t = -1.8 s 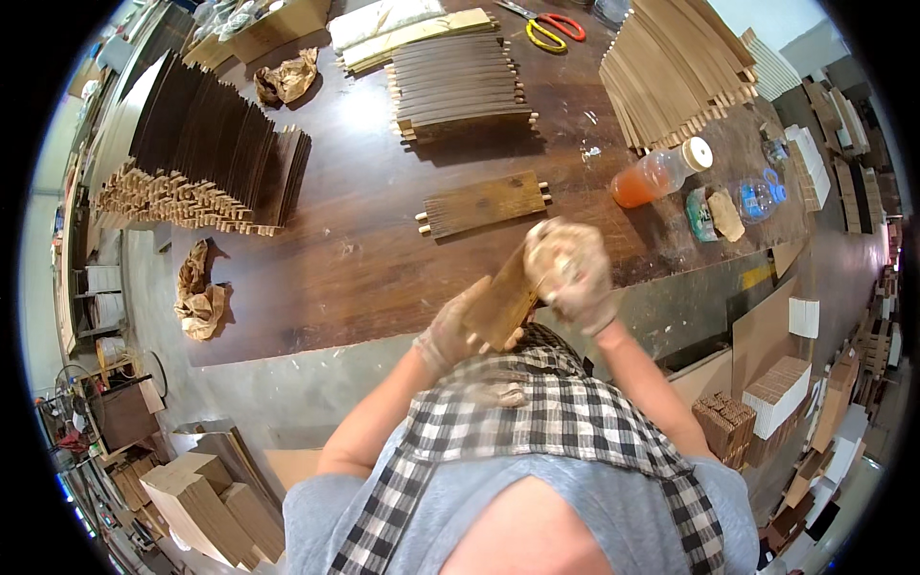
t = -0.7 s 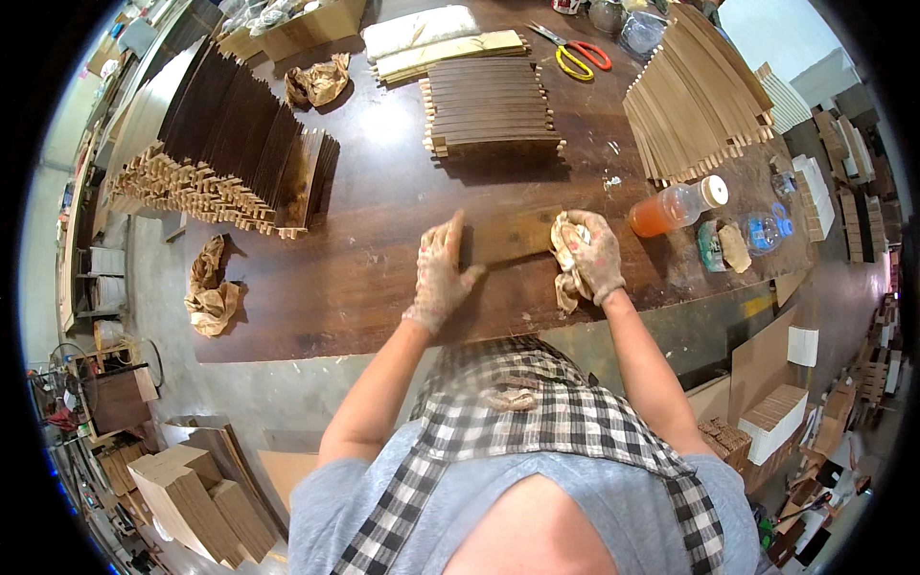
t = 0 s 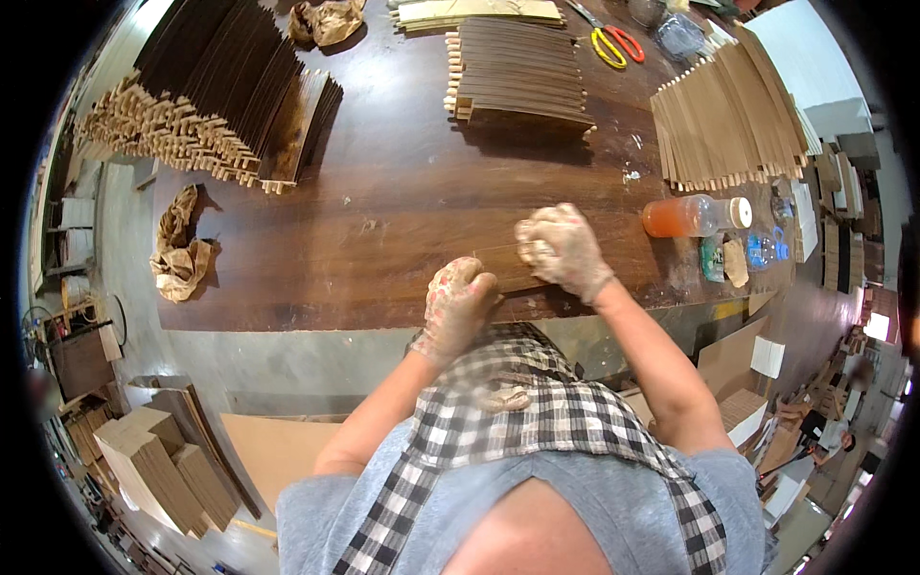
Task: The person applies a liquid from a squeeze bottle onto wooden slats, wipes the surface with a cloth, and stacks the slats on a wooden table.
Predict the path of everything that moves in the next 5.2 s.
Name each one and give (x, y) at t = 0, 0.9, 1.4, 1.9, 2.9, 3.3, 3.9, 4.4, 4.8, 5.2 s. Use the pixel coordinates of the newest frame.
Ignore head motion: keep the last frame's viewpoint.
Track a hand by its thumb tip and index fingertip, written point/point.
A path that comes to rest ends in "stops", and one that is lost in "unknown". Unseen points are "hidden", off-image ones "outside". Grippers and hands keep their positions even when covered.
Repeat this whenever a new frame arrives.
dark wooden slat with pegs: (515, 267) (520, 269) (517, 264) (526, 257) (547, 276) (535, 273) (541, 267) (528, 268) (530, 262) (536, 267)
crumpled stained wiping cloth: (538, 244) (534, 241) (558, 247) (596, 260) (511, 268) (591, 265) (505, 271) (695, 315) (709, 297) (660, 332)
tan folded applicator pad: (736, 262) (736, 262) (736, 262) (736, 262) (736, 262) (736, 262) (736, 262) (736, 262) (727, 257) (661, 287)
left hand: (498, 297)/(491, 284) (488, 296)/(483, 281) (488, 294)/(481, 280) (485, 294)/(478, 266) (488, 294)/(494, 233) (490, 291)/(488, 234) (478, 287)/(480, 228) (468, 293)/(477, 239) (468, 289)/(476, 237) (476, 296)/(485, 242)
right hand: (527, 244)/(526, 237) (533, 238)/(538, 229) (548, 245)/(552, 240) (581, 255)/(587, 243) (497, 276)/(506, 259) (574, 262)/(573, 250) (498, 277)/(500, 271) (709, 286)/(709, 280) (718, 271)/(732, 262) (655, 308)/(657, 295)

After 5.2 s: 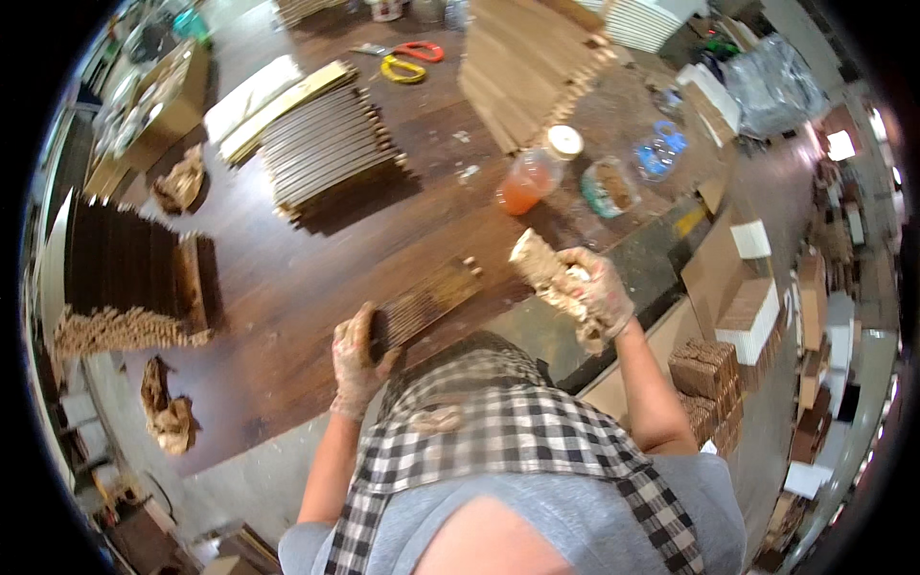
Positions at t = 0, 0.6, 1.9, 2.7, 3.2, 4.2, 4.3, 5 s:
dark wooden slat with pegs: (425, 303) (428, 301) (424, 302) (425, 300) (428, 301) (436, 298) (437, 301) (408, 294)
crumpled stained wiping cloth: (574, 299) (517, 280) (544, 312) (499, 269) (638, 243) (403, 299) (456, 275) (637, 245)
tan folded applicator pad: (538, 260) (472, 249) (490, 288) (458, 256) (632, 182) (609, 185) (609, 185) (620, 184)
left hand: (393, 352)/(370, 306) (399, 351)/(373, 305) (380, 338)/(367, 311) (380, 340)/(375, 334) (375, 336)/(370, 331) (389, 328)/(386, 325) (387, 329)/(382, 326) (385, 324)/(398, 303)
right hand: (554, 280)/(553, 265) (495, 266)/(502, 245) (516, 303)/(523, 273) (483, 265)/(491, 247) (642, 200)/(653, 189) (418, 304)/(413, 291) (450, 285)/(449, 270) (630, 204)/(649, 188)

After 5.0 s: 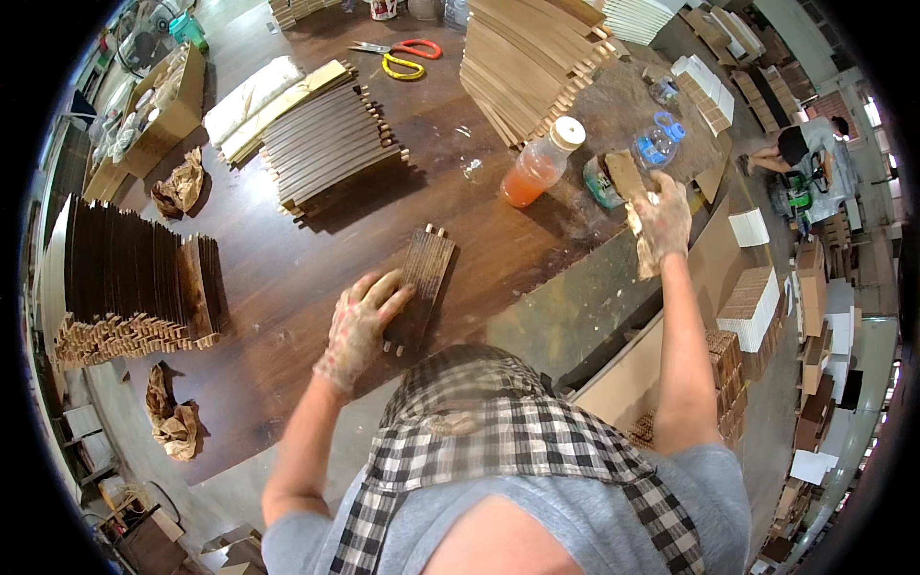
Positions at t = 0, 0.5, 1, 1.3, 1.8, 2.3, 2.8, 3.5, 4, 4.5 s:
dark wooden slat with pegs: (418, 287) (413, 295) (420, 309) (420, 307) (422, 305) (413, 313) (413, 305) (413, 300) (407, 302) (374, 289)
crumpled stained wiping cloth: (643, 236) (632, 234) (560, 327) (552, 353) (596, 326) (645, 243) (466, 291) (443, 296) (471, 290) (431, 321)
tan folded applicator pad: (625, 175) (625, 174) (515, 283) (505, 330) (564, 277) (630, 183) stops
left hand: (395, 318)/(408, 297) (399, 310)/(431, 274) (425, 332)/(420, 282) (427, 332)/(420, 281) (425, 330)/(420, 280) (411, 339)/(401, 284) (421, 329)/(407, 300) (423, 323)/(409, 296) (376, 312)/(351, 297) (366, 300)/(363, 281)
right hand: (635, 195)/(653, 180) (628, 197)/(640, 181) (540, 297)/(542, 286) (527, 329)/(531, 325) (587, 295)/(583, 285) (655, 203)/(651, 200) (457, 291)/(459, 276) (440, 303)/(441, 288) (467, 284)/(465, 262) (412, 311)/(394, 292)

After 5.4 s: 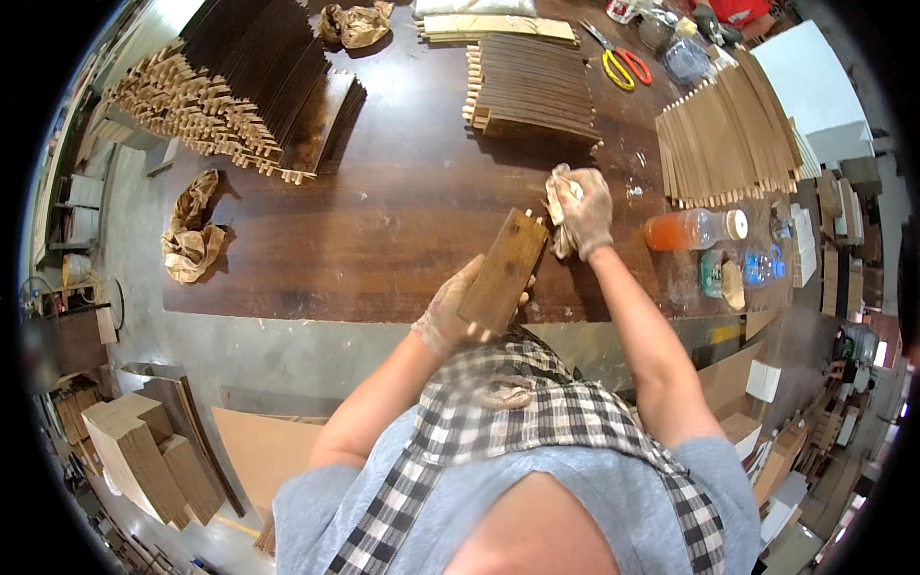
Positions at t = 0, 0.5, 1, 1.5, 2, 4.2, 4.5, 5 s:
dark wooden slat with pegs: (503, 270) (499, 228) (316, 115) (316, 108) hidden hidden hidden hidden
dark wooden slat with pegs: hidden hidden (532, 132) (538, 139) (531, 216) (525, 265) (515, 260) (512, 263)
crumpled stained wiping cloth: (562, 206) (503, 309) (564, 284) (569, 187) (575, 253) (612, 274) (682, 329) (699, 336)
tan folded applicator pad: (733, 283) (733, 283) (733, 283) (733, 283) (733, 283) (733, 283) (733, 283) (722, 300)
left hand: (477, 253)/(517, 261) (472, 210)/(514, 218) (323, 144)/(311, 112) (340, 162)/(337, 136) (458, 218)/(463, 185) (468, 280)/(467, 262) (461, 286)/(451, 251) (464, 293)/(466, 246)
right hand: (546, 185)/(553, 185) (488, 317)/(492, 311) (565, 265)/(567, 258) (567, 152)/(582, 138) (568, 221)/(580, 201) (608, 261)/(613, 255) (698, 303)/(700, 309) (715, 311)/(724, 302)

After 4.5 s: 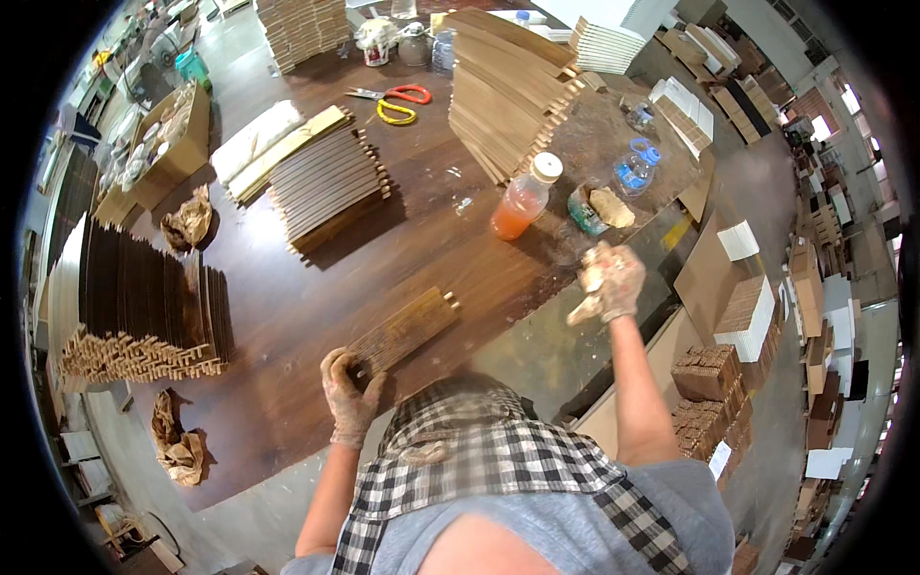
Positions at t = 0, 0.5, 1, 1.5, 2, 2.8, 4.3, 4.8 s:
dark wooden slat with pegs: (402, 331) (404, 334) (408, 330) (407, 331) (405, 329) (380, 338) (349, 340) (376, 346)
crumpled stained wiping cloth: (592, 282) (617, 273) (496, 322) (530, 320) (502, 352) (517, 335) (406, 363) (543, 310)
tan folded applicator pad: (611, 207) (613, 229) (457, 295) (497, 277) (461, 332) (496, 289) (355, 368) (517, 262)
left hand: (380, 375)/(351, 356) (385, 380)/(359, 345) (386, 377)/(365, 346) (388, 376)/(366, 344) (392, 376)/(370, 343) (421, 354)/(392, 309) (336, 345)/(351, 328) (368, 348)/(389, 313)
right hand: (591, 249)/(597, 252) (614, 242)/(620, 227) (477, 303)/(473, 280) (515, 291)/(511, 272) (491, 342)/(488, 319) (511, 307)/(516, 282) (390, 369)/(376, 338) (538, 269)/(539, 255)

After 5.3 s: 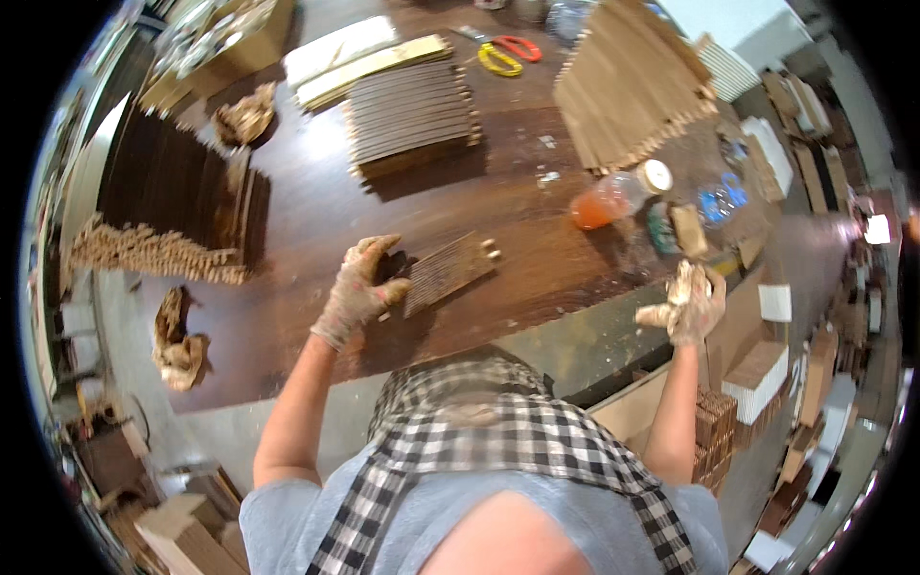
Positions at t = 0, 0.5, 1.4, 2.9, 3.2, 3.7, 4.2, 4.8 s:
dark wooden slat with pegs: (443, 275) (445, 277) (437, 284) (458, 292) (454, 289) (455, 287) (461, 276) (460, 278)
crumpled stained wiping cloth: (673, 299) (440, 271) (465, 264) (406, 269) (488, 267) (475, 271) (549, 267) (435, 290)
left hand: (411, 293)/(396, 240) (424, 321)/(378, 263) (419, 318)/(406, 298) (417, 318)/(408, 299) (414, 316)/(403, 300) (415, 311)/(402, 298) (418, 298)/(407, 260) (435, 316)/(397, 261)
right hand: (692, 266)/(694, 261) (430, 275)/(430, 262) (452, 265)/(451, 256) (404, 282)/(393, 267) (478, 269)/(473, 259) (461, 282)/(459, 270) (547, 253)/(549, 245) (428, 308)/(427, 295)

